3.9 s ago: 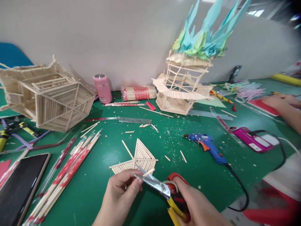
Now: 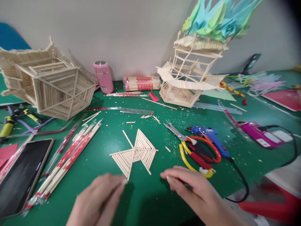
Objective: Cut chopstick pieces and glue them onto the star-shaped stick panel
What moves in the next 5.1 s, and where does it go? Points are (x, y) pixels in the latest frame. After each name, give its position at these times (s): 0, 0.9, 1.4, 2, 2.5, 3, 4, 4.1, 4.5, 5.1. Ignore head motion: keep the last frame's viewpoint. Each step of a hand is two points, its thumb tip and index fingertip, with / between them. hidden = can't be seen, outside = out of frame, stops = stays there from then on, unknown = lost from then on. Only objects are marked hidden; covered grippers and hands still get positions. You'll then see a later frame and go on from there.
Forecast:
short chopstick piece: hidden (138, 161) (136, 168) (135, 168) (137, 163) (137, 163) (138, 160) stops
right hand: (168, 181)/(160, 183) (139, 162)/(132, 161) (140, 167)/(136, 168) (141, 163)/(141, 169) (143, 160)/(143, 166) (144, 161)/(142, 166) (146, 153)/(143, 153) (150, 148)/(145, 142) (152, 148)/(148, 144) (152, 149)/(149, 144)

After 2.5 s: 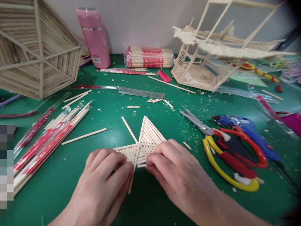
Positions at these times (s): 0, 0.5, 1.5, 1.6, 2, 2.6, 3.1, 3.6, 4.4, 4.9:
star-shaped stick panel: (139, 146) (138, 146) (137, 142) (138, 141) (139, 141) (140, 140) (139, 140) (136, 141) (137, 139) (138, 139)
short chopstick piece: (142, 166) (141, 165) (144, 160) (144, 160) (142, 159) (141, 160) (140, 161) (135, 162) (139, 160) (140, 158)
left hand: (127, 170)/(137, 169) (129, 172)/(137, 172) (136, 169)/(140, 170) (137, 168)/(140, 169) (135, 165)/(137, 167) (134, 169)/(134, 163) (132, 168)/(135, 166) (131, 169)/(130, 170) (130, 165)/(135, 166) (131, 165)/(135, 163)
right hand: (152, 163)/(152, 171) (153, 163)/(149, 170) (157, 153)/(151, 152) (164, 144)/(155, 135) (165, 145)/(159, 138) (166, 146)/(160, 138) (149, 159)/(148, 166) (147, 159)/(147, 168) (147, 159)/(148, 167) (160, 141)/(155, 139)

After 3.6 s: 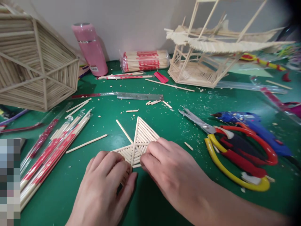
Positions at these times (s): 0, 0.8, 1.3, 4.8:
red and yellow handled scissors: (227, 143) (227, 143) (227, 143) (263, 153)
short chopstick piece: (137, 166) (140, 164) (141, 162) outside
left hand: (132, 174)/(131, 175) (131, 170)/(137, 171) (132, 169)/(137, 168) (141, 224)/(138, 197)
right hand: (148, 163)/(148, 172) (148, 163)/(149, 171) (159, 144)/(155, 142) (248, 171)/(239, 139)

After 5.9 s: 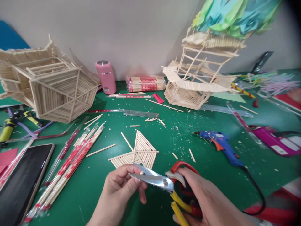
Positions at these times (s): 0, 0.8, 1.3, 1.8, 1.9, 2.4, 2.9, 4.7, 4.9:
red and yellow handled scissors: (174, 192) (176, 196) (176, 198) (179, 204) (178, 202) (176, 194) (174, 195) (176, 202) (176, 185)
short chopstick piece: (141, 174) (143, 178) (143, 180) (144, 187) (145, 189) (142, 178) (143, 181) (143, 186) (146, 180)
left hand: (142, 176)/(144, 178) (141, 184)/(146, 180) (142, 182)/(148, 186) (147, 191)/(154, 200) (150, 191)/(156, 198) (142, 181)/(147, 182) (141, 183)/(146, 180) (148, 188)/(151, 201) (146, 182)/(149, 184)
right hand: (181, 204)/(173, 183) (184, 211)/(174, 190) (185, 212)/(175, 190) (192, 217)/(176, 194) (187, 212)/(176, 195) (180, 209)/(175, 184) (181, 215)/(176, 191) (179, 212)/(172, 194) (171, 198)/(173, 188)

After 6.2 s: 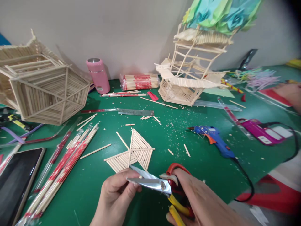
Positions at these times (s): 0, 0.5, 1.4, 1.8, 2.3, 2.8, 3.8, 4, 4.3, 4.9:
red and yellow handled scissors: (170, 191) (171, 192) (171, 198) (174, 182) (172, 192) (173, 194) (191, 155) (197, 150) (197, 150) (199, 155)
short chopstick piece: (140, 178) (140, 178) (139, 183) (141, 178) (140, 179) (142, 180) (147, 184) (159, 195) (153, 191) (139, 183)
left hand: (138, 181)/(143, 182) (138, 182)/(144, 182) (142, 185)/(147, 194) (141, 179)/(144, 184) (138, 182)/(143, 180) (139, 184)/(145, 184) (146, 186)/(152, 188) (156, 196)/(160, 198) (153, 191)/(158, 195) (138, 183)/(143, 196)
right hand: (175, 208)/(172, 187) (176, 207)/(175, 189) (176, 206)/(171, 190) (172, 192)/(172, 181) (177, 207)/(175, 190) (177, 207)/(176, 191) (187, 159)/(191, 151) (196, 157)/(200, 150) (198, 158)/(202, 148) (146, 184)/(141, 184)

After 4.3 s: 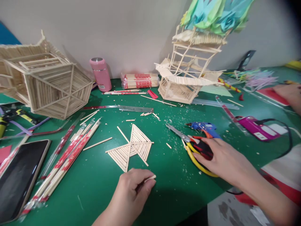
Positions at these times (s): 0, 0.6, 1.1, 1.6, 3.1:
short chopstick piece: (151, 178) (138, 171) (136, 158) (134, 156) (136, 154)
left hand: (151, 178)/(156, 182) (137, 171)/(142, 182) (126, 161)/(132, 159) (128, 161)/(134, 160) (128, 160)/(133, 161)
right hand: (195, 151)/(199, 142) (145, 172)/(140, 172) (143, 156)/(139, 158) (139, 155)/(140, 161) (140, 154)/(140, 158)

